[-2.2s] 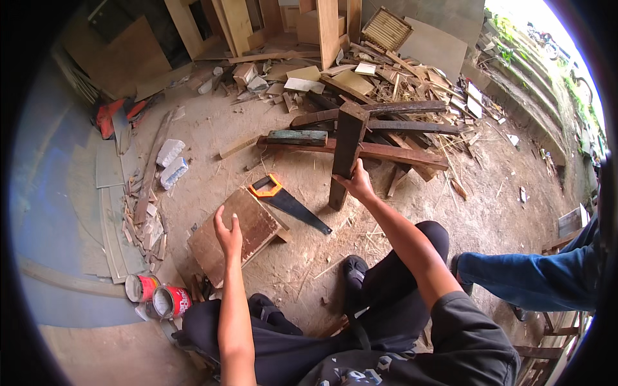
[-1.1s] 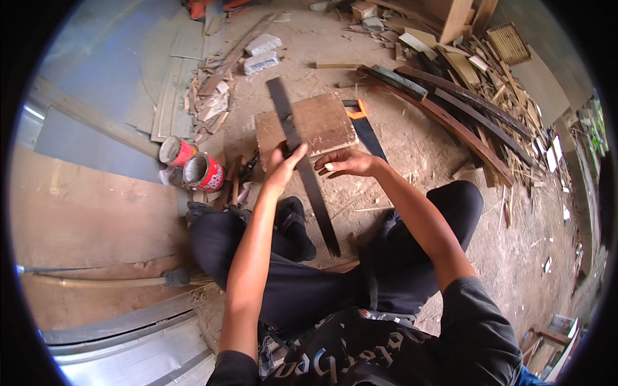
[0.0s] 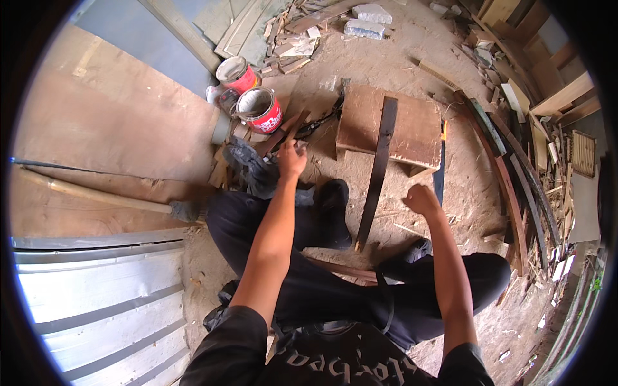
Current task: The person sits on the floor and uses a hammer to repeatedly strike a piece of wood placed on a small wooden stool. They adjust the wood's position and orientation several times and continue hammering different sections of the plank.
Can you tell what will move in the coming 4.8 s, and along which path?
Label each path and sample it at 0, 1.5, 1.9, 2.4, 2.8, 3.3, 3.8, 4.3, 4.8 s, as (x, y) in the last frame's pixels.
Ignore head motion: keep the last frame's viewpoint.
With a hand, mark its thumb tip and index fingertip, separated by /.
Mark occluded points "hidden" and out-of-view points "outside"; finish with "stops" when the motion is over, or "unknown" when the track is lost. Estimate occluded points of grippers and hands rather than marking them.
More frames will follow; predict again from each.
dark wooden plank: (378, 174) (378, 174) (378, 174) (378, 174) (378, 174) (377, 171) (386, 175) (393, 185) (389, 179)
claw hammer with wooden handle: (294, 131) (384, 170) (396, 187) (399, 210) (402, 209) (418, 173) (424, 180) (447, 204) (444, 211)
left hand: (304, 147)/(294, 141) (374, 169)/(390, 164) (339, 158)/(375, 168) (364, 151)/(368, 171) (367, 102)/(367, 107) (400, 86)/(399, 108) (412, 99)/(405, 120) (436, 121)/(422, 138) (450, 106)/(435, 117)
right hand: (402, 201)/(410, 200) (395, 106)/(387, 104) (462, 123)/(445, 127) (462, 207)/(408, 202) (403, 211)/(397, 217) (424, 161)/(420, 170) (435, 170)/(421, 188) (463, 194)/(445, 212) (442, 213)/(438, 212)

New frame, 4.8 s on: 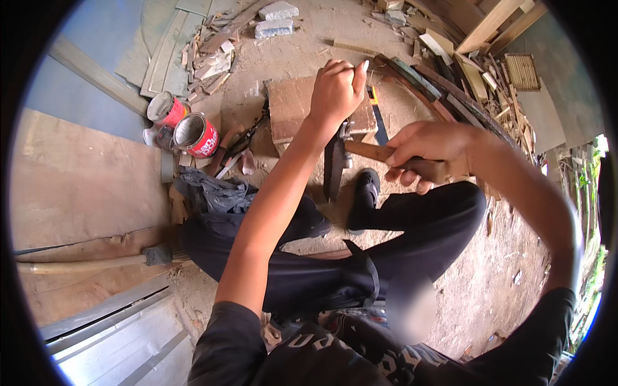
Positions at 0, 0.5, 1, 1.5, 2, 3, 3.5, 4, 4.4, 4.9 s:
dark wooden plank: (334, 154) (335, 147) (337, 141) (326, 128) (323, 135) (316, 97) (319, 98) (322, 98) (325, 101) (327, 105)
claw hammer with wooden handle: (382, 154) (375, 147) (367, 131) (349, 110) (332, 116) (337, 99) (343, 104) (346, 110) (347, 115) (349, 116)
left hand: (365, 67)/(355, 82) (361, 58)/(352, 74) (363, 53)/(355, 68) (333, 42)/(327, 59) (328, 44)/(321, 62) (327, 50)/(319, 56) (331, 51)/(323, 56) (336, 52)/(329, 56) (342, 57)/(336, 60) (347, 53)/(338, 57)
right hand: (388, 162)/(385, 163) (379, 164)/(391, 169) (364, 142)/(377, 149) (355, 116)/(362, 118) (351, 125)/(358, 128) (325, 98)/(336, 124) (330, 115)/(345, 135) (337, 128)/(351, 145) (337, 145)/(355, 152) (337, 145)/(356, 150)

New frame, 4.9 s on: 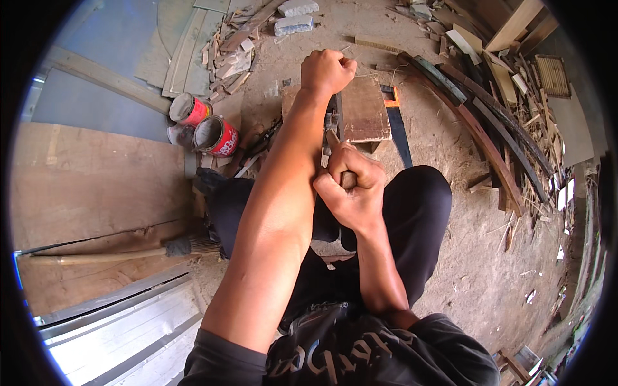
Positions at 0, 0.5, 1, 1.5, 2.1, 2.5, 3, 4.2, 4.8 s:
dark wooden plank: (334, 114) (331, 136) (346, 156) (373, 157) (391, 130) (346, 104) (340, 136) (347, 132) (346, 128)
claw hammer with wooden handle: (334, 143) (348, 139) (412, 145) (429, 145) (458, 146) (412, 177) (415, 187) (432, 143) (442, 137)
left hand: (351, 61)/(342, 65) (329, 48)/(332, 52) (374, 125)/(362, 91) (349, 148)/(350, 132) (404, 151)/(384, 131) (363, 114)/(349, 94) (379, 149)/(372, 124) (389, 144)/(383, 123) (388, 143)/(380, 121)
right hand: (321, 173)/(339, 179) (370, 112)/(358, 134) (440, 148)/(455, 143) (449, 144)/(448, 138) (475, 156)/(472, 146) (427, 183)/(436, 178) (415, 211)/(417, 215) (437, 163)/(445, 158) (440, 160)/(448, 156)

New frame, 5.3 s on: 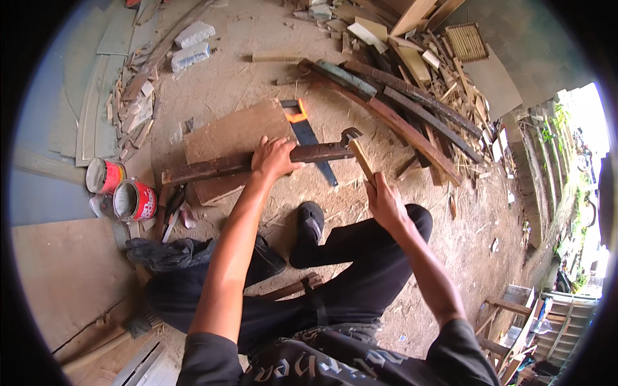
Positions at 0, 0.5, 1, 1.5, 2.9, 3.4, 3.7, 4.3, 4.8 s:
dark wooden plank: (257, 162) (257, 161) (256, 158) (257, 152) (257, 149) (255, 150) (258, 148) (256, 148) (253, 146)
claw hammer with wooden handle: (363, 162) (383, 123) (346, 153) (359, 145) (361, 142) (353, 153) (350, 152) (347, 157) (418, 150)
left hand: (305, 165)/(292, 146) (301, 164)/(289, 143) (300, 161)/(288, 140) (299, 158)/(288, 138) (301, 158)/(289, 135) (301, 160)/(286, 139) (300, 158)/(286, 134) (301, 156)/(285, 135) (297, 153)/(281, 130)
right hand: (367, 184)/(376, 180) (363, 154)/(370, 150) (353, 175)/(362, 173) (356, 169)/(365, 164) (358, 167)/(367, 165) (356, 179)/(365, 177) (354, 176)/(362, 173) (350, 182)/(358, 179) (404, 170)/(397, 173)

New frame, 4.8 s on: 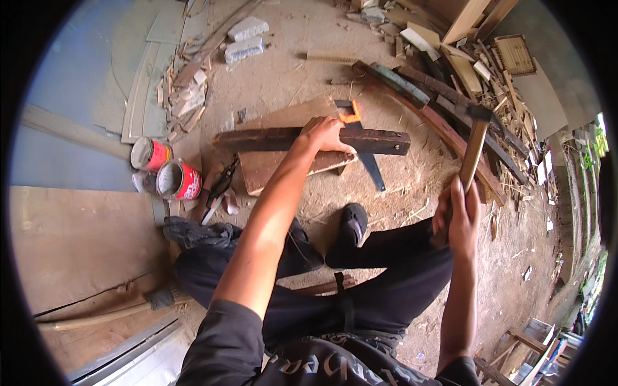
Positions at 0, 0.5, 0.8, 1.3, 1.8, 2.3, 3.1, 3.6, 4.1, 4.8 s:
dark wooden plank: (309, 140) (345, 123) (343, 173) (349, 187) (347, 205) (336, 198) (356, 194) (336, 212) stops
claw hammer with wooden handle: (470, 162) (404, 222) (407, 230) (410, 234) (395, 233) (377, 196) (374, 189) (346, 190) (359, 167) (346, 191)
small wooden stool: (292, 147) (292, 147) (292, 147) (292, 147) (292, 147) (290, 139) (277, 135) (250, 131) stops
left hand: (352, 153)/(337, 129) (333, 122)/(326, 115) (331, 166)/(333, 154) (337, 168)/(342, 172) (327, 167)/(352, 160) (267, 150)/(278, 152) (260, 155)/(264, 154) (235, 149)/(241, 146) (284, 172)/(286, 177) (245, 112)/(245, 113)
right hand: (455, 180)/(448, 183) (413, 240)/(406, 250) (415, 243)/(415, 256) (421, 243)/(424, 256) (389, 240)/(400, 241) (383, 214)/(391, 211) (347, 208)/(368, 203) (328, 211)/(348, 204) (359, 178)/(367, 186) (343, 190)/(343, 192)

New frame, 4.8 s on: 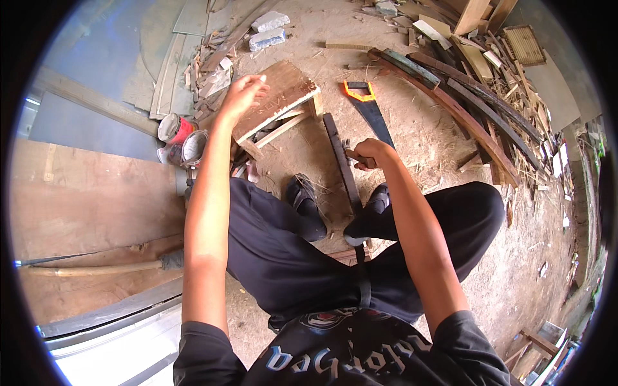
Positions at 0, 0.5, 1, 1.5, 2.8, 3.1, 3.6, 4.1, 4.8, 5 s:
claw hammer with wooden handle: (358, 157) (352, 149) (344, 133) (369, 140) (368, 142) (363, 147) (355, 148) (342, 136) (340, 130) (340, 129)
thin strand of straw: hidden (328, 149) (328, 149) (328, 150) (194, 126) (217, 134) (222, 130) stops
left hand: (265, 77)/(265, 81) (312, 71)/(308, 59) (321, 105)/(316, 96) (338, 145)/(324, 163) (198, 136)/(193, 142) (219, 155)/(205, 134) (324, 159)/(319, 147) (334, 160)/(333, 159) (319, 131)/(322, 131) (310, 115)/(315, 115)
right hand: (356, 156)/(355, 158) (351, 143)/(347, 152) (338, 128)/(350, 141) (368, 133)/(369, 141) (365, 137)/(362, 141) (362, 138)/(359, 143) (348, 148)/(355, 143) (340, 103)/(341, 121) (343, 92)/(337, 106) (342, 93)/(336, 104)

